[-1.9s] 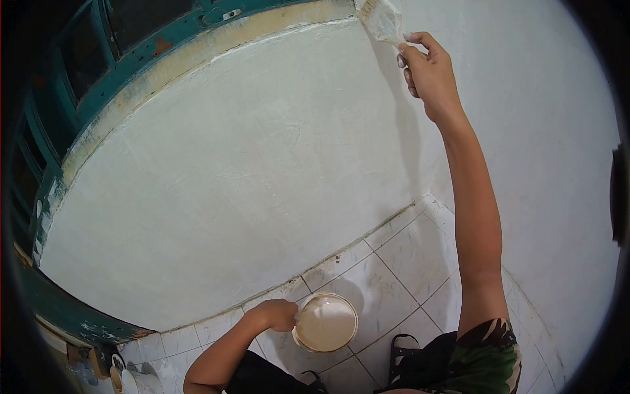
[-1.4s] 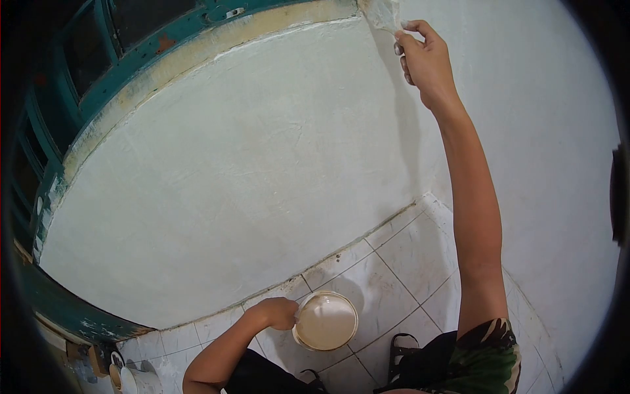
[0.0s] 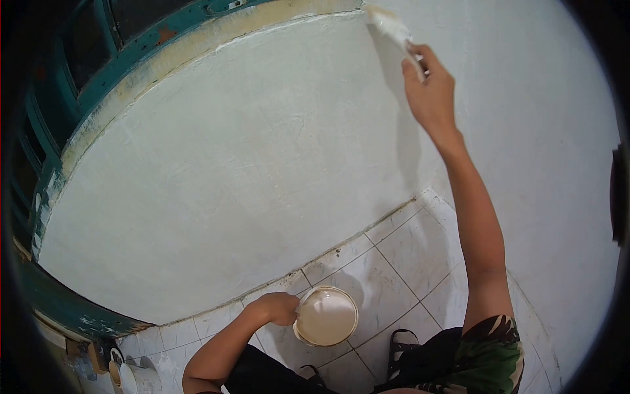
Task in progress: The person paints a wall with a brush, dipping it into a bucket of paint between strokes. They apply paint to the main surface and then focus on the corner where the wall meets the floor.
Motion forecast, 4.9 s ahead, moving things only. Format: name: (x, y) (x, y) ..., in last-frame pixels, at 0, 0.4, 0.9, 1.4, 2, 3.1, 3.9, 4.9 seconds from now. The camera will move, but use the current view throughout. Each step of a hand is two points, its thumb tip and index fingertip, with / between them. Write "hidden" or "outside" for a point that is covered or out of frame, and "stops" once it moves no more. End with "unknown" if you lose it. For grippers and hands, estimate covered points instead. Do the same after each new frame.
white paintbrush: (397, 33) (381, 148) (376, 237) (312, 267) (296, 287) (286, 342) (278, 345) (436, 192)
small paint bucket with handle: (326, 315) (327, 315) (326, 314) (290, 334) (274, 347) (264, 348) (263, 350) (362, 286)
left hand: (297, 317)/(289, 312) (298, 318)/(289, 312) (314, 314)/(312, 312) (274, 335)/(276, 342) (249, 347)/(252, 350) (244, 342)/(245, 343) (246, 340)/(248, 342) (345, 280)/(345, 280)
right hand: (408, 63)/(410, 47) (389, 176)/(387, 159) (389, 241)/(385, 235) (324, 266)/(320, 260) (310, 284)/(307, 276) (297, 348)/(289, 345) (293, 349)/(283, 347) (453, 206)/(443, 204)

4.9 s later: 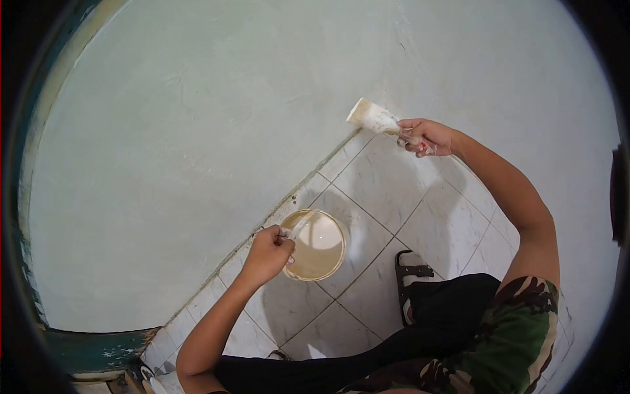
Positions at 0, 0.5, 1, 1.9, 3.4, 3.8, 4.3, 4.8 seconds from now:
white paintbrush: (380, 120) (385, 121) (371, 135) (338, 165) (328, 174) (324, 174) (326, 173) (350, 156)
small paint bucket with handle: (312, 244) (347, 217) (339, 208) (308, 251) stops
left hand: (290, 243)/(292, 242) (327, 216)/(324, 214) (325, 244)/(315, 238) (297, 281)/(292, 277) (298, 288)/(295, 281) (298, 302)/(295, 282) (299, 288)/(296, 281) (301, 288)/(298, 282)
right hand: (404, 135)/(391, 133) (397, 129)/(396, 131) (380, 143)/(383, 143) (346, 175)/(349, 175) (335, 184)/(339, 183) (329, 184)/(333, 183) (332, 181)/(337, 179) (357, 165)/(360, 165)

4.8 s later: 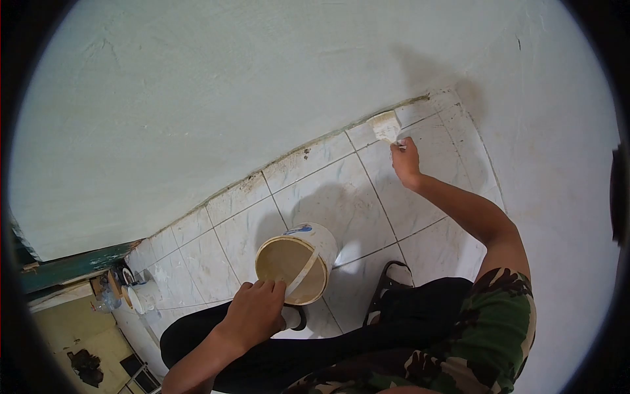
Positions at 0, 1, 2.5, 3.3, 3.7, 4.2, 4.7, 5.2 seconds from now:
white paintbrush: (388, 129) (400, 127) (399, 123) (401, 116) (423, 109) (366, 255) (348, 219) (358, 223)
small paint bucket with handle: (295, 265) (296, 266) (297, 267) (304, 270) (342, 267) (351, 238) (341, 240) (345, 238)
left hand: (279, 304)/(277, 296) (280, 305)/(278, 297) (277, 315)/(277, 296) (291, 304)/(283, 290) (327, 281)/(318, 265) (315, 220)/(308, 210) (312, 227)/(304, 215) (315, 226)/(306, 211)
right hand: (392, 144)/(395, 143) (405, 141)/(411, 143) (407, 139)/(413, 138) (408, 130)/(412, 129) (444, 132)/(447, 119) (395, 260)/(386, 247) (364, 227)/(359, 219) (383, 226)/(379, 215)

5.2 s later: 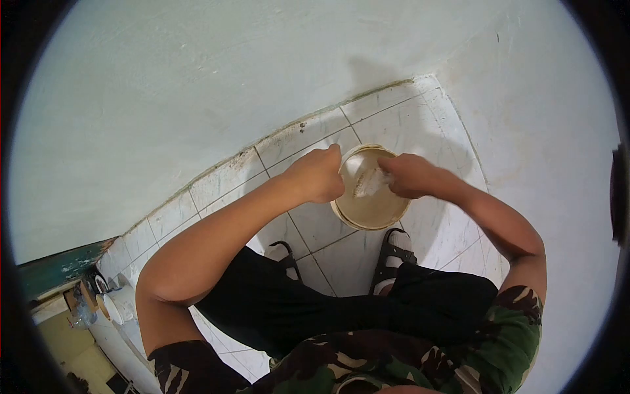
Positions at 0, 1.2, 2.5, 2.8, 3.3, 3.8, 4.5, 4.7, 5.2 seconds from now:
white paintbrush: (372, 179) (408, 94) (408, 92) (410, 84) (401, 94) (410, 93) (410, 91) (398, 96) (415, 74)
small paint bucket with handle: (370, 187) (381, 182) stops
right hand: (398, 179)/(391, 171) (418, 102)/(416, 109) (418, 99)/(417, 106) (423, 94)/(422, 103) (409, 103)/(408, 112) (419, 104)/(416, 112) (421, 102)/(417, 109) (408, 106)/(406, 115) (430, 90)/(426, 99)

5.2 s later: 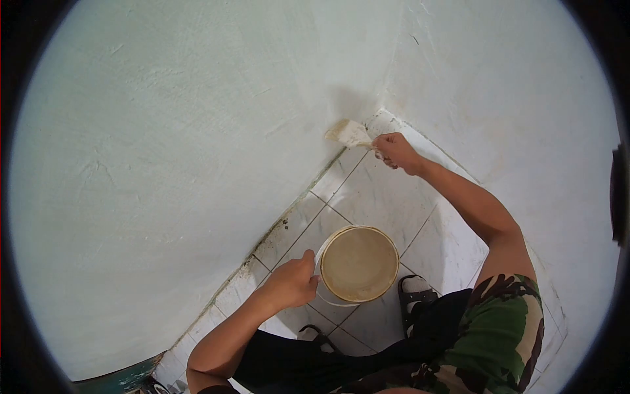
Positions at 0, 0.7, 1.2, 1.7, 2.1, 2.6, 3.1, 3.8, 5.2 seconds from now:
white paintbrush: (353, 135) (356, 74) (349, 124) (379, 131) (371, 125) (384, 124) (391, 124) (371, 273) (394, 202)
small paint bucket with handle: (358, 264) (361, 263) (361, 263) (362, 262) (363, 262) (367, 259) (371, 259) (361, 267) (363, 266)
left hand: (317, 279)/(308, 269) (320, 278)/(310, 270) (320, 277)/(310, 268) (318, 276)/(308, 268) (318, 275)/(309, 266) (327, 273)/(317, 264) (337, 288)/(329, 279) (324, 283)/(314, 271) (322, 286)/(314, 272)
right hand: (375, 143)/(376, 154) (385, 84)/(381, 97) (362, 139)/(363, 148) (391, 137)/(393, 146) (382, 129)/(389, 138) (395, 131)/(399, 137) (400, 130)/(403, 139) (388, 263)/(386, 260) (423, 193)/(422, 196)

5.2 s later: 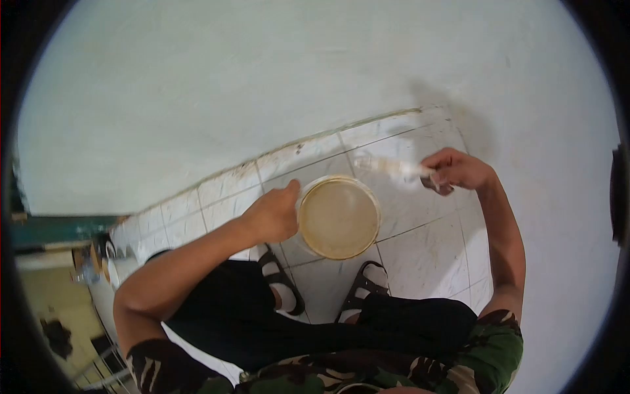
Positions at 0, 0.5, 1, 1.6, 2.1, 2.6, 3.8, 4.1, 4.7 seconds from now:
white paintbrush: (402, 171) (441, 126) (437, 121) (445, 119) (442, 120) (440, 120) (461, 84) (456, 113) (520, 26)
left hand: (291, 211)/(292, 194) (292, 210)/(295, 197) (297, 214)/(298, 199) (297, 215)/(297, 200) (296, 213)/(297, 202) (296, 213)/(296, 199) (309, 213)/(300, 197) stops
right hand: (432, 181)/(431, 184) (451, 139)/(449, 144) (445, 131)/(443, 137) (450, 130)/(448, 136) (446, 128)/(444, 135) (445, 128)/(443, 134) (467, 103)/(463, 107) (462, 119)/(461, 129) (526, 55)/(518, 53)

